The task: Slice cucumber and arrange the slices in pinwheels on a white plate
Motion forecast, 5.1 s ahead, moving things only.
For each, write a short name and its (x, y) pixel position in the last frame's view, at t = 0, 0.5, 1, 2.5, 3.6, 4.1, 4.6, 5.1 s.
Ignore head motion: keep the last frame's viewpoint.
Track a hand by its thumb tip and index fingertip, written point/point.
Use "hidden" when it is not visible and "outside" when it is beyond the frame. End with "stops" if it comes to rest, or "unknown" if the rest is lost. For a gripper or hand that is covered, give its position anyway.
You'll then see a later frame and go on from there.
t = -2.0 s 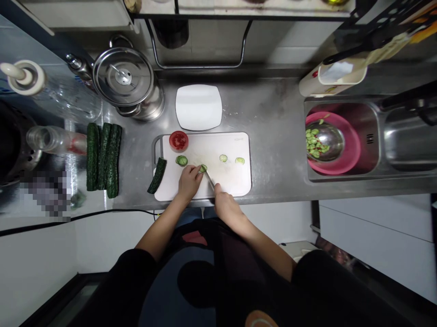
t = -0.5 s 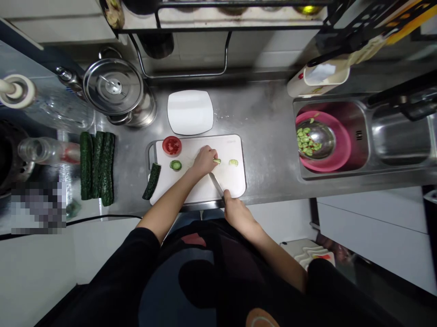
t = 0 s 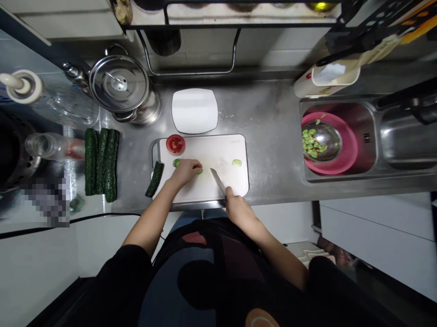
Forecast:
cleaver with black handle: (221, 184) (209, 185) (207, 185) (214, 192) (241, 163) stops
white squarish plate: (195, 111) (195, 111) (195, 111) (195, 111) (195, 111) (194, 112) (204, 126) (206, 173)
thin cucumber slice: (200, 170) (198, 171) (197, 170) (198, 170) (198, 170) (180, 165) stops
left hand: (199, 168)/(203, 170) (193, 176)/(195, 171) (196, 172)/(195, 170) (196, 172)/(197, 167) (196, 170)/(197, 171) (176, 162)/(178, 163) (176, 162)/(179, 163) (188, 190)/(187, 194)
right hand: (233, 206)/(225, 197) (222, 203)/(214, 193) (218, 204)/(211, 194) (228, 210)/(220, 202) (237, 176)/(238, 163) (214, 121)/(215, 124) (220, 136)/(227, 138) (222, 180)/(229, 186)

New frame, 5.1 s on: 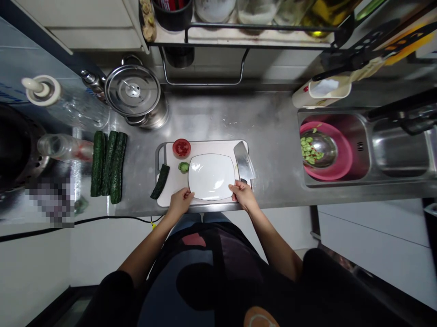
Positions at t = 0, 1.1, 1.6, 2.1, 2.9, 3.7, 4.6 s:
thin cucumber slice: (184, 167) (185, 167) (184, 167) (196, 171) (211, 161) stops
left hand: (193, 193)/(192, 196) (183, 169)/(182, 169) (181, 168)/(181, 169) (199, 169)/(192, 170) (207, 160)/(209, 164) (205, 168)/(210, 164) (203, 167)/(209, 163)
right hand: (226, 183)/(233, 189) (217, 183)/(218, 184) (208, 179)/(207, 178) (202, 171)/(196, 166) (213, 164)/(215, 164) (210, 176)/(206, 168) (210, 177)/(207, 167)

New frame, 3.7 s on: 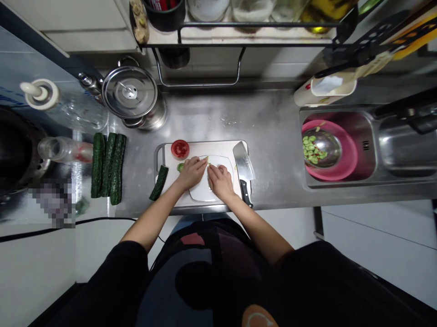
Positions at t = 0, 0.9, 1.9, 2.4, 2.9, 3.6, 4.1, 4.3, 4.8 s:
thin cucumber slice: hidden hidden (182, 168) (184, 169) (205, 173) (208, 163) stops
left hand: (204, 169)/(209, 165) (202, 169)/(208, 164) (181, 171)/(180, 171) (184, 168)/(181, 168) (204, 175)/(201, 173) (204, 168)/(208, 169) (204, 169)/(208, 170) (204, 170)/(209, 169) (205, 173)/(208, 168)
right hand: (209, 177)/(205, 169) (209, 178)/(206, 168) (209, 179)/(205, 173) (206, 175)/(201, 171) (208, 174)/(209, 172) (215, 160)/(211, 162) stops

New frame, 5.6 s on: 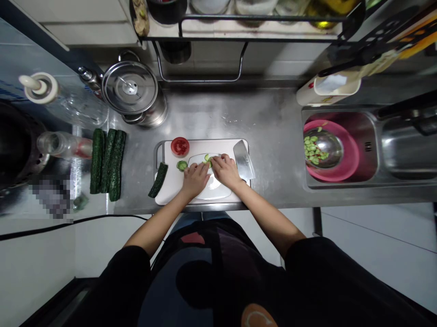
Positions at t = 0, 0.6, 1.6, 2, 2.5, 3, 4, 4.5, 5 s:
thin cucumber slice: (182, 165) (182, 165) (182, 165) (183, 165) (183, 166) (197, 172) (224, 175) stops
left hand: (208, 174)/(209, 164) (208, 174)/(210, 163) (183, 167)/(182, 165) (183, 166)/(183, 166) (179, 166)/(181, 167) (197, 169)/(191, 170) (221, 180)/(223, 180) (219, 185)/(221, 179) (221, 185)/(224, 180)
right hand: (213, 167)/(208, 160) (213, 167)/(208, 160) (208, 188)/(201, 182) (208, 188)/(202, 183) (208, 187)/(200, 182) (210, 178)/(206, 175) (227, 172)/(225, 173) (225, 184)/(223, 174) (227, 185)/(224, 174)

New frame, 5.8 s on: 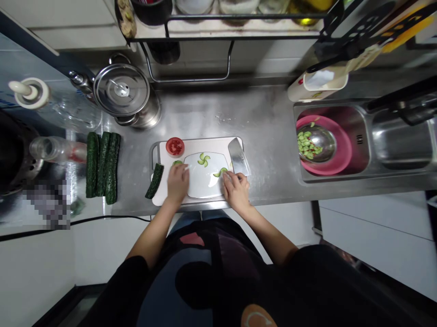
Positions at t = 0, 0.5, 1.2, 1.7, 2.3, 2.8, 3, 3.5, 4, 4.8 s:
thin cucumber slice: (178, 163) (179, 165) (218, 183) (221, 173) stops
left hand: (187, 170)/(189, 166) (178, 167)/(176, 168) (218, 184)/(216, 182) (218, 174)/(220, 175) (218, 172)/(221, 172) (216, 175)/(221, 174) (215, 176)/(221, 173) (210, 178)/(220, 174) (176, 165)/(180, 159) (179, 165)/(180, 165)
right hand: (224, 185)/(220, 174) (212, 196)/(206, 188) (219, 183)/(222, 183) (226, 177)/(224, 178) (224, 176)/(220, 176) (223, 177)/(219, 176) (220, 182)/(217, 178) (220, 183)/(218, 177) (223, 188)/(218, 183) (208, 200)/(203, 197)

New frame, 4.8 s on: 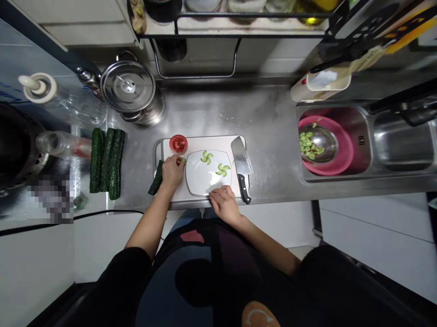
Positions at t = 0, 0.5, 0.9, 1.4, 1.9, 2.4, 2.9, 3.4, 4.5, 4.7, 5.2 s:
thin cucumber slice: (182, 161) (182, 161) (181, 162) (210, 185) (210, 186) (210, 188) stops
thin cucumber slice: hidden hidden hidden (181, 161) (181, 161) (181, 161) (181, 161) (181, 161) (196, 173) (207, 186) (209, 186)
left hand: (182, 162)/(182, 162) (182, 161)/(183, 160) (182, 163)/(181, 163) (211, 188)/(208, 185) (205, 184)/(207, 188) (198, 189)/(207, 186) (198, 191)/(208, 189) (199, 191)/(207, 188) (196, 174)/(192, 173) (210, 188)/(204, 186) (203, 191)/(207, 191)
right hand: (210, 197)/(205, 194) (229, 189)/(223, 188) (239, 182)/(232, 183) (213, 185)/(212, 186) (213, 187)/(211, 187) (215, 193)/(208, 191) (212, 200)/(205, 193) (212, 199)/(206, 193) (218, 182)/(213, 180) (211, 183)/(211, 181) (212, 187)/(212, 186)

